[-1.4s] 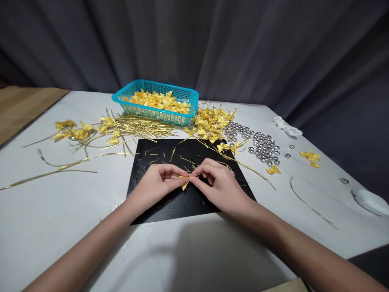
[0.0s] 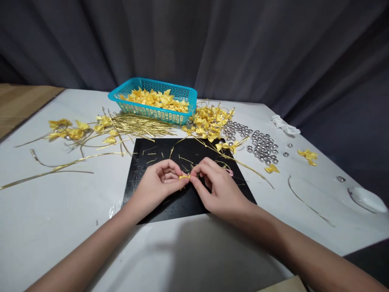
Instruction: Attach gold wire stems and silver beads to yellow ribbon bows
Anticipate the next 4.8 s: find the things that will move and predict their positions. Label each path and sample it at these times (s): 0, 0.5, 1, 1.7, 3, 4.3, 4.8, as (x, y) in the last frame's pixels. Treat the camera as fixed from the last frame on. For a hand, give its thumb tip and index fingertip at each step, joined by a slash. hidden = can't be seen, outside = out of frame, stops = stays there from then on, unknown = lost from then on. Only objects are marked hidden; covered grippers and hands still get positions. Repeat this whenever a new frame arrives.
yellow ribbon bow: (185, 177) (185, 177) (184, 185) (180, 169) (182, 175) (160, 155) (159, 153)
thin gold wire strand: hidden hidden (189, 188) (182, 178) (198, 161) (185, 191) (186, 195)
left hand: (191, 179)/(179, 176) (189, 177)/(170, 178) (186, 174)/(180, 186) (179, 168)/(177, 179) (176, 179)/(176, 189) (162, 154)/(162, 164) (160, 155)/(161, 163)
right hand: (192, 176)/(192, 181) (190, 176)/(191, 182) (189, 182)/(193, 189) (188, 173)/(180, 168) (217, 148)/(220, 163) unknown

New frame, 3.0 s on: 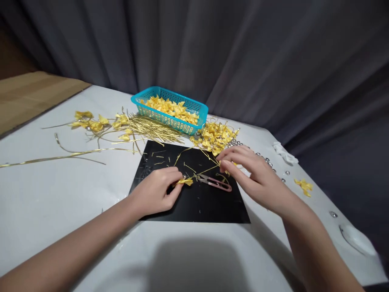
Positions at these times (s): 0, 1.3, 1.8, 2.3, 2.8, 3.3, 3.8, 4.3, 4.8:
yellow ribbon bow: (186, 181) (171, 159) (170, 157) (173, 160) (186, 173) (192, 179) stops
thin gold wire strand: (204, 171) (188, 196) (188, 199) (193, 199) (186, 196) (190, 200) stops
left hand: (180, 183)/(179, 193) (173, 159)/(171, 168) (171, 159)/(170, 167) (174, 161)/(172, 167) (185, 174)/(185, 183) (189, 181)/(189, 189) stops

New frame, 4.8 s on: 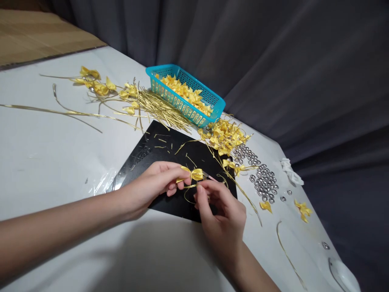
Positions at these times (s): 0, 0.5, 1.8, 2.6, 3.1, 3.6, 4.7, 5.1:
yellow ribbon bow: (194, 174) (194, 175) (197, 179) (196, 187) (194, 192) (192, 194) (188, 201) (188, 198)
thin gold wire strand: (188, 192) (187, 194) (193, 196) (196, 204) (199, 205) (200, 208) (195, 211) (193, 210)
left hand: (192, 173)/(189, 185) (192, 176)/(189, 187) (193, 179)/(192, 186) (202, 189)/(192, 200) (203, 195)/(189, 206) (195, 196)/(179, 202) (187, 203)/(174, 206) (188, 199)/(175, 205)
right hand: (200, 190)/(197, 188) (200, 191)/(197, 188) (203, 194)/(200, 193) (208, 187)/(202, 189) (202, 190)/(199, 196) (202, 193)/(200, 200) (195, 203)/(194, 210) (195, 202)/(194, 208)

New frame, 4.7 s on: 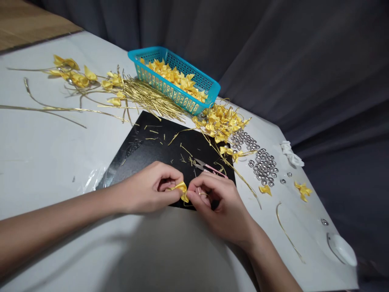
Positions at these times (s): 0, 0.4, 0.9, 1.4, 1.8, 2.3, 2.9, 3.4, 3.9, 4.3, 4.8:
yellow ribbon bow: (182, 191) (183, 188) (183, 189) (185, 188) (182, 190) (182, 192) (185, 193) (186, 191) (185, 190) (186, 189) (192, 189)
left hand: (182, 193)/(168, 197) (183, 189)/(169, 196) (185, 188)/(169, 195) (187, 183)/(175, 197) (184, 190)/(177, 201) (183, 196)/(180, 206) (188, 190)/(183, 188) (188, 198)/(183, 194) (189, 197)/(181, 191) (187, 195)/(180, 188) (191, 189)/(177, 183)
right hand: (189, 192)/(190, 200) (190, 191)/(189, 198) (188, 191)/(188, 198) (192, 193)/(192, 199) (192, 196)/(189, 202) (191, 196)/(190, 203) (192, 195)/(191, 200) (193, 194)/(192, 199) (192, 194)/(190, 199) (191, 192)/(190, 196) (194, 183)/(195, 192)

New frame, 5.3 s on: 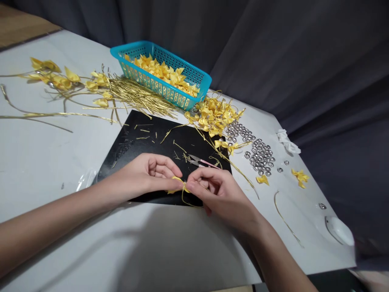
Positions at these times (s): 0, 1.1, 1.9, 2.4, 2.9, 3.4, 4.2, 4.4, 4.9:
thin gold wire strand: (184, 199) (179, 199) (182, 193) (183, 191) (184, 194) stops
left hand: (184, 187)/(180, 179) (180, 196)/(180, 188) (183, 187)/(181, 183) (183, 189)/(179, 188) (181, 197)/(180, 193) (179, 202)/(176, 197) (181, 202)/(177, 198) (182, 201)/(176, 197) (180, 200)/(172, 195)
right hand: (182, 185)/(187, 191) (184, 182)/(187, 190) (187, 182)/(186, 186) (189, 185)/(188, 192) (188, 188)/(186, 193) (185, 194)/(184, 200) stops

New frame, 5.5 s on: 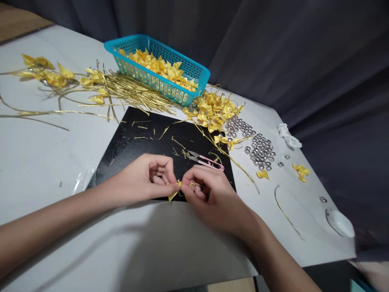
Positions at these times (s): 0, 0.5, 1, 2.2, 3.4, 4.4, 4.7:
yellow ribbon bow: (176, 191) (174, 192) (173, 197) (178, 179) (177, 193) (176, 186) (177, 186)
thin gold wire strand: (190, 186) (192, 187) (191, 189) (216, 178) (212, 180) (190, 195) (191, 196)
left hand: (182, 196)/(168, 186) (178, 189)/(173, 190) (178, 196)/(172, 195) (180, 178)/(166, 169) (171, 199)/(163, 183) (181, 180)/(160, 172) (182, 180)/(164, 174)
right hand: (185, 186)/(184, 193) (185, 189)/(183, 196) (184, 192)/(184, 198) (279, 142)/(286, 127) (322, 126)/(311, 120) (185, 180)/(179, 180) (187, 180)/(181, 181)

